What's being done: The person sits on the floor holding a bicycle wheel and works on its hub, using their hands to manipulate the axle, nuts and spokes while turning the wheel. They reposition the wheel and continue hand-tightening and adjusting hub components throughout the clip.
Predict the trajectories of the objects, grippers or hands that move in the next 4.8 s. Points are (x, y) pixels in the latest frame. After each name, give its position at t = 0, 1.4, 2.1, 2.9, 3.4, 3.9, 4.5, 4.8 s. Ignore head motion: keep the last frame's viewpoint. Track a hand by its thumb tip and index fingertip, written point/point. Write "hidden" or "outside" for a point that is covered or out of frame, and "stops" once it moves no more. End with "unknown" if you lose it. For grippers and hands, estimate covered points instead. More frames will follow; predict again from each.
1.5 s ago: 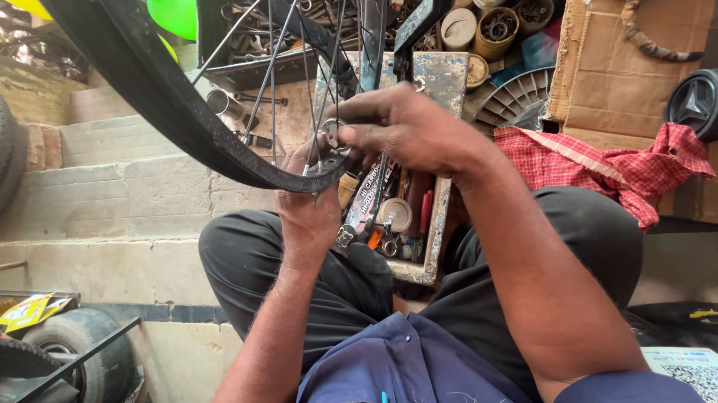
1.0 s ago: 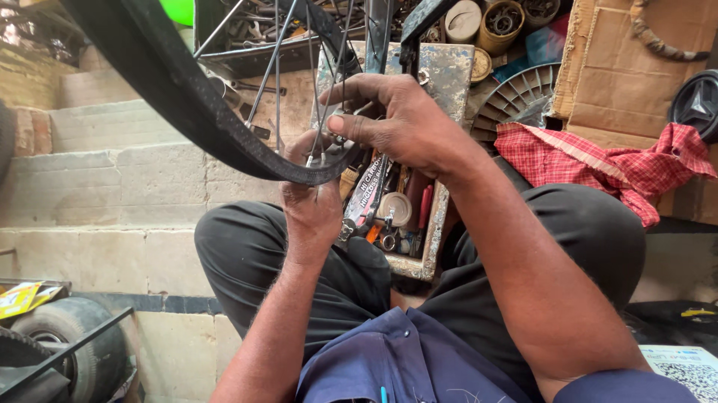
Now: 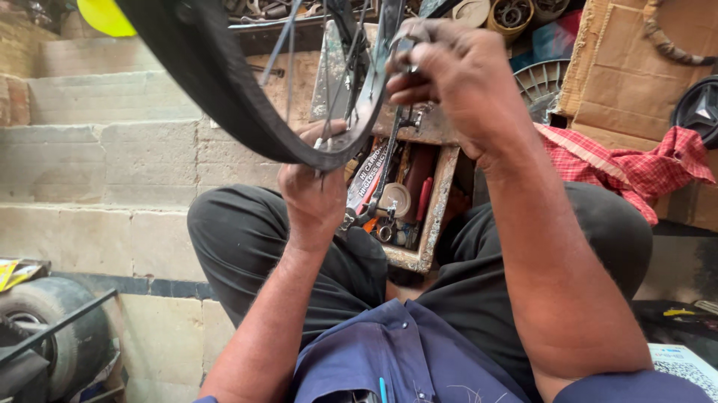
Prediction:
black spoked bicycle wheel: (247, 81) (282, 76) (252, 61) (233, 74) (246, 79) (258, 89) (277, 91) (265, 87)
round metal spoke wrench: (404, 54) (348, 115) (340, 111) (356, 111) (359, 109) (357, 111) (361, 113) (367, 72)
left hand: (343, 142)/(336, 124) (344, 137)/(310, 102) (336, 142)/(309, 113) (342, 152)/(327, 131) (341, 142)/(340, 118) (349, 137)/(340, 104) (349, 144)/(339, 117) (347, 148)/(328, 119)
right hand: (404, 55)/(392, 36) (350, 124)/(357, 95) (342, 114)/(323, 90) (362, 108)/(350, 87) (360, 100)/(359, 90) (347, 97)/(354, 95) (362, 126)/(344, 102) (376, 76)/(374, 58)

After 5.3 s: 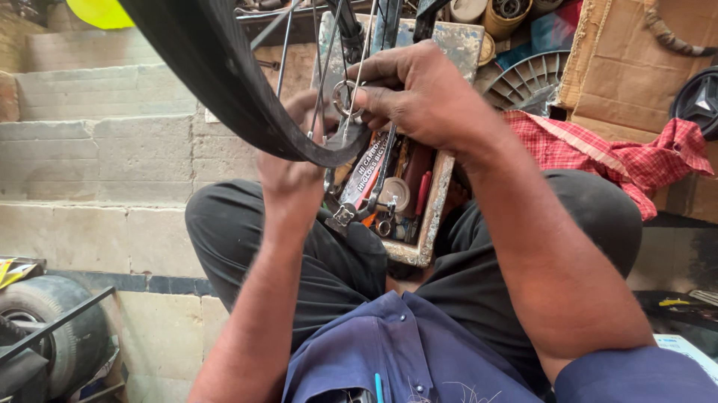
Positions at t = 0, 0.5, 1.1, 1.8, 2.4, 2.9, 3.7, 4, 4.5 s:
black spoked bicycle wheel: (252, 81) (249, 74) (245, 77) (257, 80) (272, 84) (268, 81) (253, 78) (249, 77) (277, 40)
round metal spoke wrench: (349, 98) (360, 111) (345, 112) (356, 114) (362, 106) (365, 102) (353, 95) (354, 98) (348, 123)
left hand: (323, 120)/(323, 97) (354, 74)/(358, 76) (343, 104)/(340, 87) (343, 50)/(360, 76) (341, 48)/(358, 68) (347, 57)/(349, 59) (314, 40)/(352, 53) (317, 41)/(342, 64) (334, 103)/(341, 105)
right hand: (359, 100)/(350, 78) (356, 119)/(347, 82) (352, 105)/(355, 95) (367, 109)/(362, 83) (371, 114)/(367, 83) (371, 95)/(363, 79) (361, 100)/(350, 72) (359, 115)/(353, 73) (367, 145)/(369, 122)

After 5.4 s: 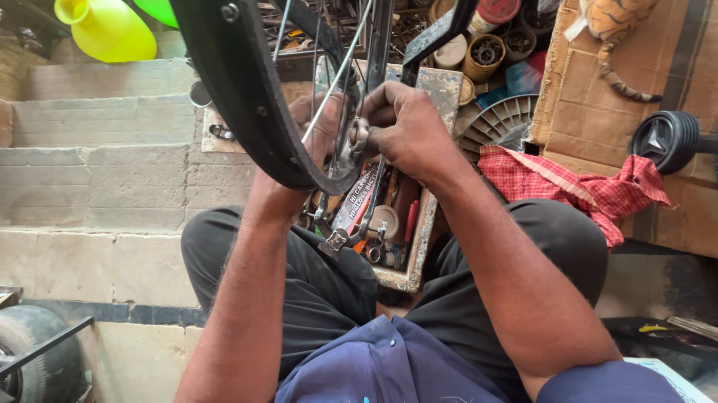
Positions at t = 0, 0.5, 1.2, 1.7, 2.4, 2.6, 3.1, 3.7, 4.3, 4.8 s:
black spoked bicycle wheel: (275, 95) (281, 103) (280, 106) (279, 104) (272, 105) (284, 105) (281, 99) (270, 105) (277, 100) (298, 63)
round metal spoke wrench: (359, 134) (358, 131) (360, 132) (352, 136) (357, 133) (360, 134) (354, 139) (353, 133) (353, 140) (357, 149)
left hand: (334, 106)/(348, 107) (336, 103)/(347, 113) (337, 107)/(342, 99) (332, 107)/(328, 88) (333, 99)/(346, 99) (352, 117)/(353, 114) (353, 121)/(346, 126) (347, 110)/(352, 105) (331, 109)/(341, 113) (347, 123)/(352, 127)
right hand: (356, 132)/(362, 113) (366, 136)/(357, 123) (361, 129)/(354, 116) (361, 130)/(349, 112) (364, 129)/(363, 114) (363, 150)/(360, 112) (354, 153)/(356, 134) (361, 130)/(357, 111) (358, 156)/(347, 101) (358, 151)/(348, 136)

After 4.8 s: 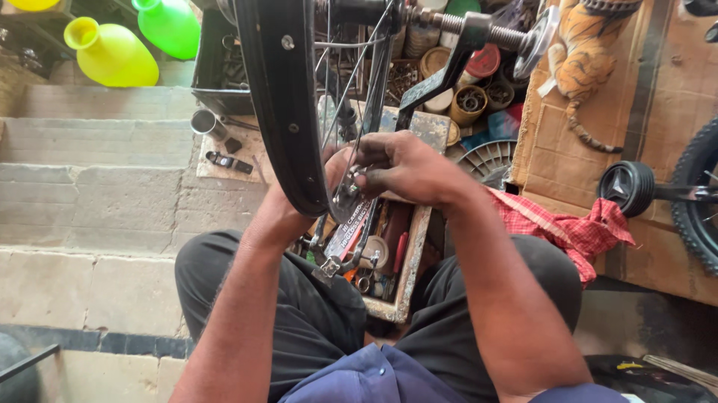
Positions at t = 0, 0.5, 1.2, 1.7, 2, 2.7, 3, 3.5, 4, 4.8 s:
black spoked bicycle wheel: (305, 101) (293, 105) (288, 125) (260, 136) (252, 139) (229, 135) (222, 133) (220, 133) (219, 135) (211, 143)
round metal spoke wrench: (353, 180) (350, 172) (346, 163) (347, 161) (348, 166) (336, 176) (343, 173) (338, 175) (326, 159) (362, 139)
left hand: (347, 156)/(351, 160) (343, 153)/(333, 143) (336, 130)/(354, 138) (341, 143)/(356, 148) (344, 151)/(347, 146) (339, 152)/(335, 164) (345, 153)/(337, 158) (341, 164)/(325, 157) (316, 152)/(315, 136) (321, 220)/(323, 188)
right hand: (354, 182)/(345, 168) (358, 182)/(354, 167) (358, 171)/(354, 145) (349, 169)/(352, 147) (354, 168)/(358, 156) (338, 171)/(341, 155) (346, 191)/(344, 167) (342, 183)/(345, 154) (353, 151)/(352, 139) (368, 135)/(367, 121)

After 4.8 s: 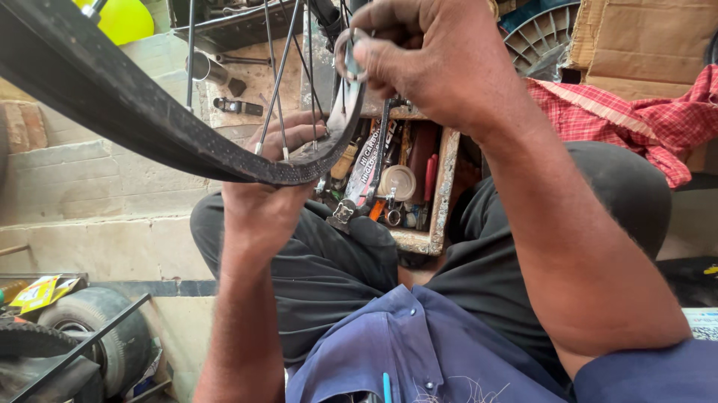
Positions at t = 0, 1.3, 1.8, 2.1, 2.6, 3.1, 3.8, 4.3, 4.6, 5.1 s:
black spoked bicycle wheel: (174, 101) (168, 93) (168, 96) (176, 98) (184, 93) (198, 95) (248, 99) (256, 99) (247, 100) (231, 100)
round metal spoke wrench: (352, 54) (323, 116) (327, 80) (367, 43) (343, 95) (338, 105) (342, 108) (345, 105) (363, 60) (351, 83)
left hand: (324, 164)/(318, 128) (324, 153)/(322, 122) (326, 148)/(325, 116) (326, 150)/(313, 133) (330, 145)/(317, 128) (334, 138)/(320, 127) (336, 140)/(325, 128) stops
right hand: (357, 47)/(354, 28) (324, 108)/(309, 72) (324, 83)/(315, 63) (368, 31)/(364, 28) (350, 98)/(342, 73) (322, 95)/(334, 94) (326, 100)/(327, 90) (344, 119)/(327, 94) (372, 66)/(364, 44) (357, 82)/(354, 60)

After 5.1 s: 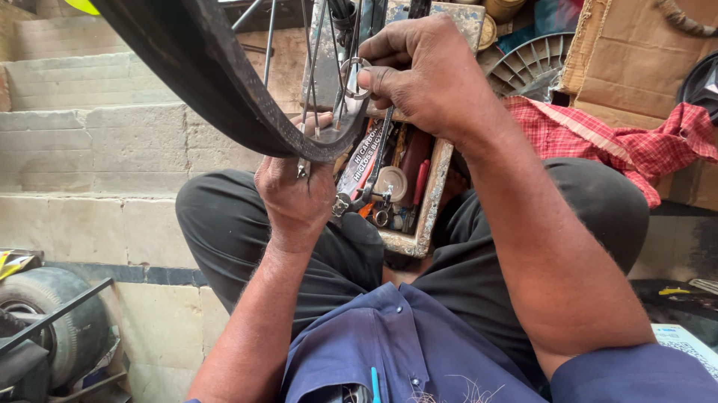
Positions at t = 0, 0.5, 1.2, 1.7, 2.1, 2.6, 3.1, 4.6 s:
black spoked bicycle wheel: (233, 78) (221, 74) (231, 75) (229, 78) (225, 77) (223, 78) (223, 77) outside
round metal spoke wrench: (356, 77) (338, 91) (346, 81) (339, 95) (339, 86) (356, 75) (338, 95) (348, 108)
left hand: (336, 137)/(320, 118) (346, 141)/(305, 83) (348, 139)/(301, 82) (342, 143)/(291, 84) (350, 139)/(316, 85) (338, 135)/(329, 115) (329, 132)/(319, 117) (332, 141)/(326, 124)
right hand: (363, 77)/(361, 55) (347, 89)/(344, 67) (346, 72)/(339, 45) (345, 88)/(333, 60) (344, 84)/(340, 55) (365, 71)/(357, 40) (336, 102)/(329, 76) (362, 106)/(348, 86)

